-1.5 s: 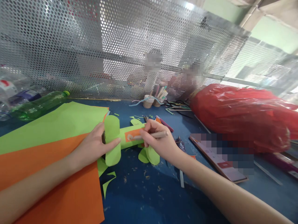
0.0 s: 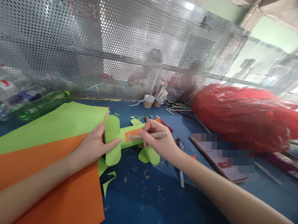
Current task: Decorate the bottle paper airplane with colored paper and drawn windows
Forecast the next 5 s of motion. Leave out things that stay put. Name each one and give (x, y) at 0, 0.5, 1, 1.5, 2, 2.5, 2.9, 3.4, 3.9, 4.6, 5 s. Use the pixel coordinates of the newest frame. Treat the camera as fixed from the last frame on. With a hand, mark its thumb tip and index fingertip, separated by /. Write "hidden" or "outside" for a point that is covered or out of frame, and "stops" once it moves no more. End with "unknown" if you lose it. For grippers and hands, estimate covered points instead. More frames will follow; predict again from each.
gray marker pen: (151, 135) (151, 135) (162, 126) (158, 133) stops
right hand: (138, 132)/(147, 136) (138, 131)/(146, 135) (152, 117)/(154, 122) (147, 129)/(152, 131) stops

